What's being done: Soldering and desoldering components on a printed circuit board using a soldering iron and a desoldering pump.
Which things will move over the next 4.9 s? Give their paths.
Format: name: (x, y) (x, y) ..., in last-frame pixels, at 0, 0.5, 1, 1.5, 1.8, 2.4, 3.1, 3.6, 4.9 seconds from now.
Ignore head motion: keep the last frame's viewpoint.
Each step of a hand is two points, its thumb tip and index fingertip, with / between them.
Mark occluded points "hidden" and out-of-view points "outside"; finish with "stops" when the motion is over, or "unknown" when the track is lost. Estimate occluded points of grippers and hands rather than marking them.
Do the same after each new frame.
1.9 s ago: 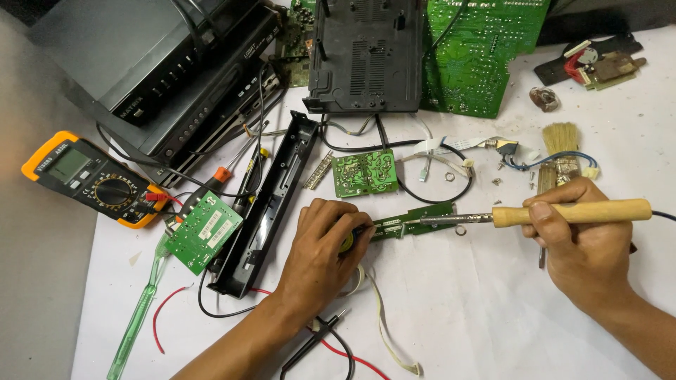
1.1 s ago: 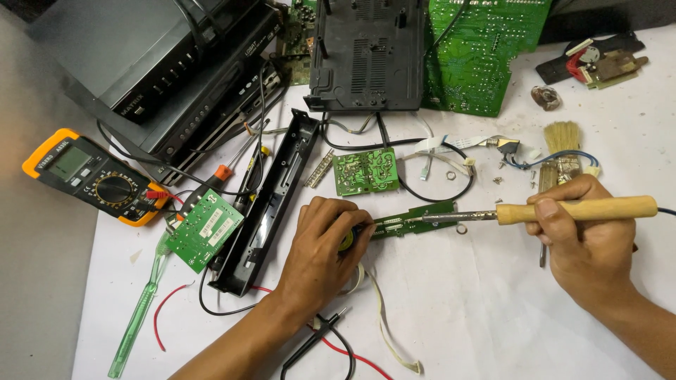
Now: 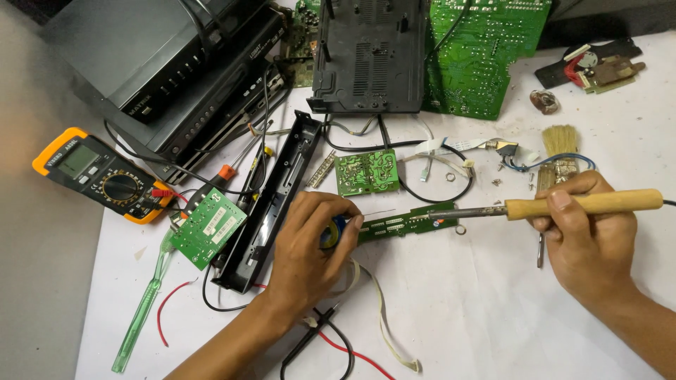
wooden-handled soldering iron: (537, 208) (582, 181) (564, 179) (565, 179) (569, 175) (587, 166) (582, 174) (583, 176) (577, 179)
blue and yellow solder spool: (332, 232) (376, 270) (421, 309) stops
black and yellow desoldering pump: (256, 176) (256, 176) (256, 176) (256, 176) (256, 176) (256, 176) (256, 168) (241, 127) (106, 115)
left hand: (360, 218)/(355, 215) (464, 332)/(449, 297) (161, 305)/(159, 288) (149, 272)/(139, 262) (167, 242)/(166, 226) (251, 157)/(242, 167) (262, 166)/(262, 161) (236, 138)/(241, 128) (64, 57)/(60, 32)
right hand: (559, 190)/(556, 202) (622, 166)/(611, 180) (615, 168)/(594, 182) (612, 168)/(598, 180) (618, 163)/(603, 178) (637, 155)/(613, 167) (630, 161)/(614, 168) (627, 162)/(616, 168) (617, 162)/(605, 173)

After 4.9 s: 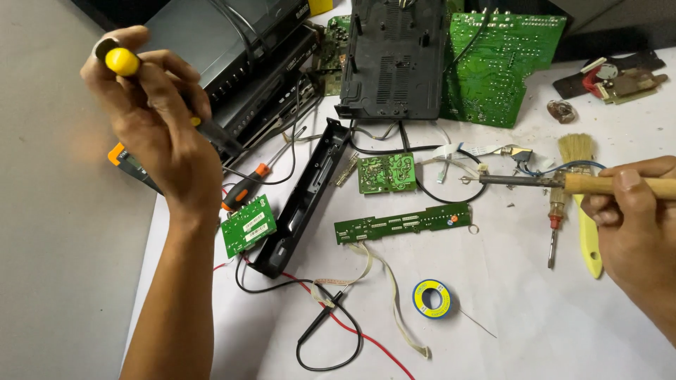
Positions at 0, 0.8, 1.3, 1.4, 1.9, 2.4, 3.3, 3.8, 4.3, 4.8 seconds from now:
blue and yellow solder spool: (431, 299) (431, 299) (431, 299) (431, 299) (431, 299) (431, 299) (424, 253) (418, 241) (409, 233) (414, 251)
black and yellow desoldering pump: (185, 114) (296, 229) (295, 232) (296, 234) (301, 267) (310, 267) (370, 270) (346, 257) (324, 242) (348, 261)
long narrow green circuit board with ribbon cable: (402, 224) (404, 218) (405, 219) (409, 226) (421, 265) (428, 268) (414, 237) (410, 222) (410, 211) (400, 214)
left hand: (160, 71)/(159, 53) (349, 239)/(363, 216) (346, 246)/(362, 216) (347, 249)/(364, 220) (355, 287)/(366, 253) (361, 284)/(375, 258) (429, 274)/(437, 244) (408, 260)/(412, 214) (346, 239)/(407, 207) (400, 270)/(420, 227)
right hand: (628, 169)/(618, 179) (622, 173)/(614, 183) (619, 175)/(610, 186) (618, 176)/(609, 187) (615, 177)/(604, 187) (614, 177)/(604, 189) (611, 176)/(603, 188) (606, 176)/(602, 188) stops

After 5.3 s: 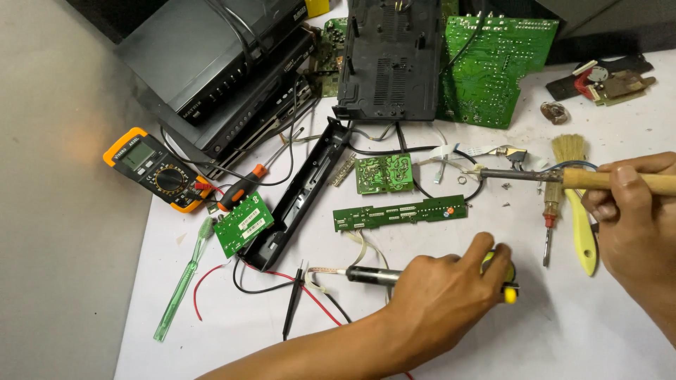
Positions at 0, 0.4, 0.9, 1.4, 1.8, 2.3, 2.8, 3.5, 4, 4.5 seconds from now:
wooden-handled soldering iron: (587, 179) (586, 185) (578, 187) (575, 188) (575, 191) (567, 195) (545, 204) (550, 201) (528, 221) (523, 217)
black and yellow desoldering pump: (425, 283) (334, 233) (305, 181) (284, 200) (269, 194) (319, 182) (325, 182) (351, 190) (346, 189) (346, 183)
left hand: (482, 289)/(495, 252) (374, 222)/(391, 197) (305, 160)/(315, 117) (277, 171)/(283, 153) (252, 171)/(245, 156) (321, 166)/(307, 125) (331, 176)/(348, 172) (383, 201)/(367, 192) (375, 197)/(361, 188) (373, 188)/(359, 179)
right hand: (626, 169)/(614, 176) (623, 171)/(610, 180) (611, 173)/(603, 184) (607, 175)/(600, 184) (605, 175)/(598, 185) (591, 183)/(586, 190) (556, 206)/(562, 194) (567, 198)/(568, 192) (537, 219)/(542, 209) (532, 214)/(537, 205)

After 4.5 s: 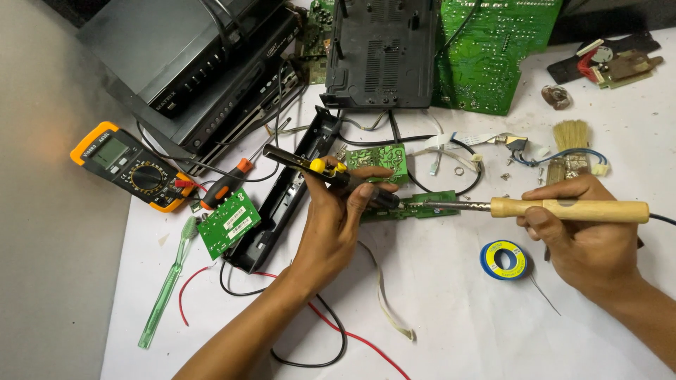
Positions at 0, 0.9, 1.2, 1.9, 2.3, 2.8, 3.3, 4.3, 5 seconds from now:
black and yellow desoldering pump: (336, 178) (340, 173) (342, 173) (340, 169) (340, 168) (341, 167) (335, 173) (351, 202) (348, 206)
left hand: (366, 183)/(350, 174) (370, 179)/(359, 172) (370, 179)/(360, 170) (368, 174)/(353, 171) (368, 173)/(353, 172) (369, 171)/(352, 171) (366, 179)/(349, 169) (371, 209)/(364, 194) (366, 210)/(355, 199)

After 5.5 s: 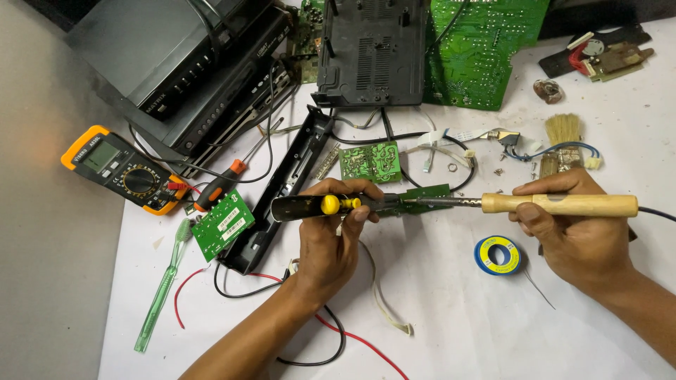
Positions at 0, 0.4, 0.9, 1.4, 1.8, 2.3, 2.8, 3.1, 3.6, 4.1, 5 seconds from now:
wooden-handled soldering iron: (514, 204) (516, 202) (515, 202) (515, 197) (513, 197) (514, 197) (515, 196) (515, 196) (540, 186) (536, 188) (533, 195)
black and yellow desoldering pump: (342, 205) (342, 206) (341, 204) (339, 202) (340, 201) (340, 201) (344, 201) (348, 203) (323, 211) (315, 203) (334, 219)
left hand: (358, 207)/(348, 197) (358, 210)/(347, 196) (358, 207)/(346, 197) (357, 206)/(347, 195) (357, 205)/(347, 195) (356, 205)/(347, 193) (362, 204)/(357, 194) (365, 206)/(353, 197) (343, 208)/(336, 201) (325, 204)/(319, 198) (348, 221)/(337, 213)
right hand: (526, 203)/(528, 189) (527, 202)/(529, 189) (526, 200)/(529, 189) (526, 193)/(527, 185) (527, 194)/(527, 186) (528, 191)/(528, 185) (528, 192)/(527, 185) (528, 193)/(527, 185) (557, 179)/(554, 177) (552, 178)/(549, 179) (550, 185)/(548, 184)

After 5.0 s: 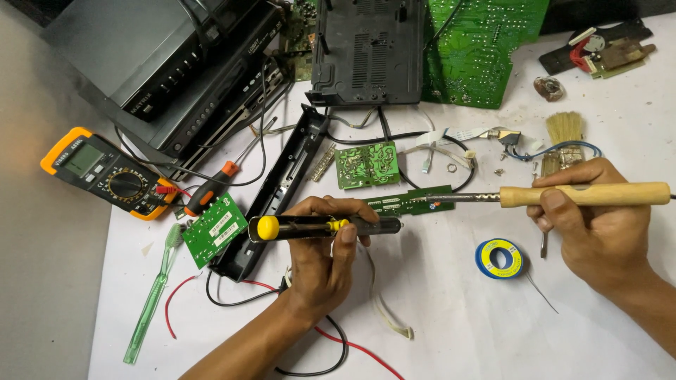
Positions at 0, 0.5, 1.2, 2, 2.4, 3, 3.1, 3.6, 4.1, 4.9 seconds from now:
black and yellow desoldering pump: (331, 226) (331, 224) (330, 217) (337, 216) (340, 214) (257, 204) (247, 223) (275, 224) (293, 178) (344, 198)
left hand: (346, 227)/(334, 219) (346, 225)/(333, 216) (346, 217)/(334, 213) (351, 216)/(336, 210) (354, 215)/(340, 210) (188, 216)/(276, 216) (116, 245)/(265, 244) (286, 227)/(298, 228) (320, 191)/(303, 149) (366, 208)/(355, 188)
right hand: (552, 187)/(549, 185) (542, 191)/(544, 187) stops

